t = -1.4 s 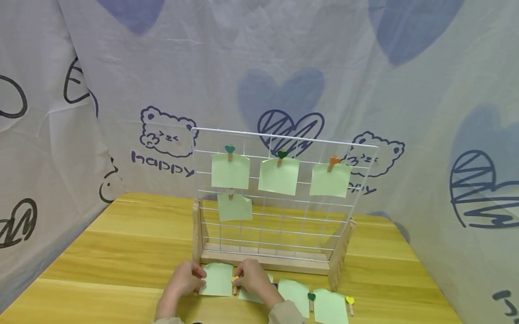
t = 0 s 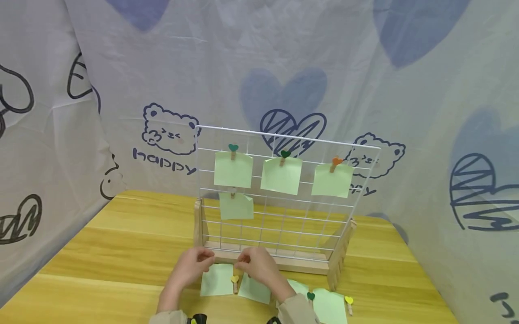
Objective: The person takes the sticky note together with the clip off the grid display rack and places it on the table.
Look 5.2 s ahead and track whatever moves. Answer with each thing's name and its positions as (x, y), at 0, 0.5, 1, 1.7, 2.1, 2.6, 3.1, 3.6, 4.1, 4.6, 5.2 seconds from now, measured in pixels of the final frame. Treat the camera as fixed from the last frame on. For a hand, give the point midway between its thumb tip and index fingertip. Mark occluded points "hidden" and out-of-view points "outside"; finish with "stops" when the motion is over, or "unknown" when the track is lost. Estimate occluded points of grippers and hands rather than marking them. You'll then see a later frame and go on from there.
left hand: (216, 253) (221, 245) (222, 234) (226, 221) (227, 214) (223, 204) (221, 198) stops
right hand: (236, 260) (235, 251) (236, 242) (237, 225) (237, 218) (239, 205) (238, 196) (234, 192) (234, 189) (232, 189) (230, 189)

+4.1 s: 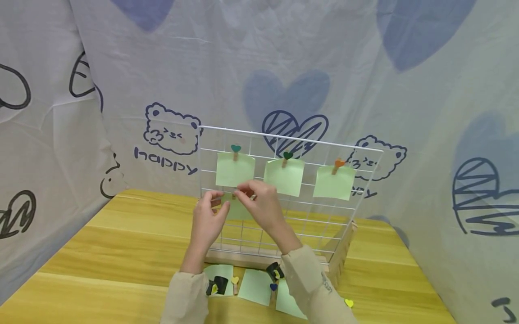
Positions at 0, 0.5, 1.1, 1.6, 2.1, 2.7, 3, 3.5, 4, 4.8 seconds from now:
light green sticky note: (237, 209) (237, 209) (237, 209) (234, 212) (233, 212) (232, 211) (232, 211) (231, 211) (232, 211) (229, 217)
left hand: (227, 196) (226, 197) (226, 197) (226, 204) (226, 205) (227, 206) (227, 206) (227, 206) (226, 208) (220, 215)

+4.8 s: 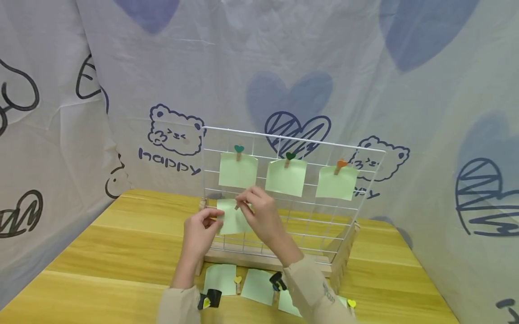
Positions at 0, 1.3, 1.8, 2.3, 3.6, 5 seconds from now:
light green sticky note: (233, 217) (217, 232) (207, 240) (197, 249) (176, 274) (170, 295)
white heart wooden clip: (238, 205) (235, 233) (231, 237) (226, 247) (207, 281) (196, 309)
left hand: (223, 214) (206, 228) (196, 235) (187, 244) (167, 267) (162, 287)
right hand: (237, 199) (234, 224) (230, 232) (225, 240) (208, 273) (198, 299)

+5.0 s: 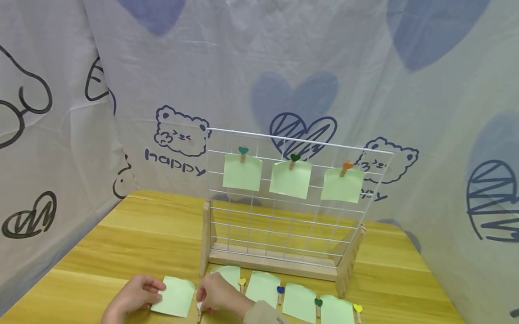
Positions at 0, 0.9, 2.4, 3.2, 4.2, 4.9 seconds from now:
light green sticky note: (174, 296) (155, 304) stops
left hand: (166, 287) (168, 270) (215, 218) (221, 196) (224, 177) (225, 175)
right hand: (202, 300) (211, 281) (236, 224) (241, 194) (242, 157) (240, 151)

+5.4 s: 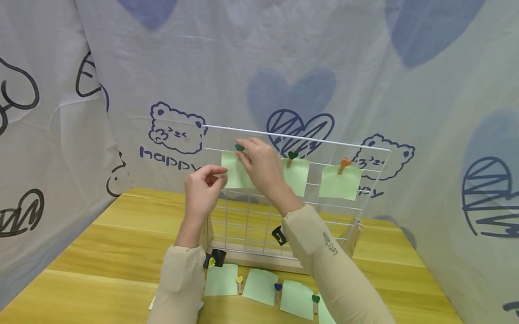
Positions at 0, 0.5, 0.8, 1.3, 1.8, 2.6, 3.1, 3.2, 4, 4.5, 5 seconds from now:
light green sticky note: (237, 171) (236, 171) (236, 170) (236, 171) (238, 171) (246, 182) (244, 193) (243, 195) (240, 206) (238, 212) (238, 223)
teal heart wooden clip: (239, 149) (239, 150) (240, 151) (242, 152) (244, 149) (260, 157) (269, 161) (269, 164) (269, 182) (268, 193) (264, 207)
left hand: (227, 174) (228, 174) (228, 174) (227, 174) (227, 175) (230, 183) (229, 195) (229, 196) (226, 207) (225, 214) (224, 222)
right hand: (236, 147) (236, 147) (237, 149) (240, 149) (243, 146) (258, 153) (267, 158) (267, 161) (266, 179) (265, 189) (262, 203)

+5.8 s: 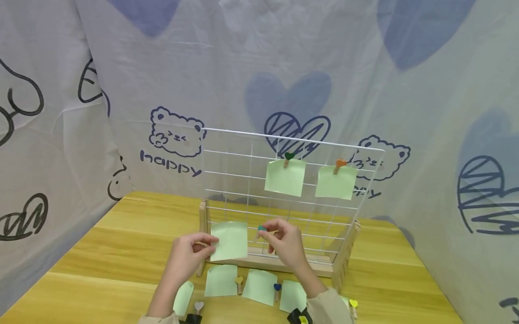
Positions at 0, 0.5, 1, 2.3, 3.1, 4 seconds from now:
light green sticky note: (229, 241) (226, 253) (226, 261) (222, 297) (221, 308) (229, 313)
teal heart wooden clip: (260, 231) (255, 244) (252, 254) (249, 300) (247, 314) (247, 315)
left hand: (218, 241) (217, 248) (216, 256) (215, 286) (213, 300) (215, 300)
right hand: (258, 227) (255, 239) (252, 248) (250, 286) (248, 300) (251, 301)

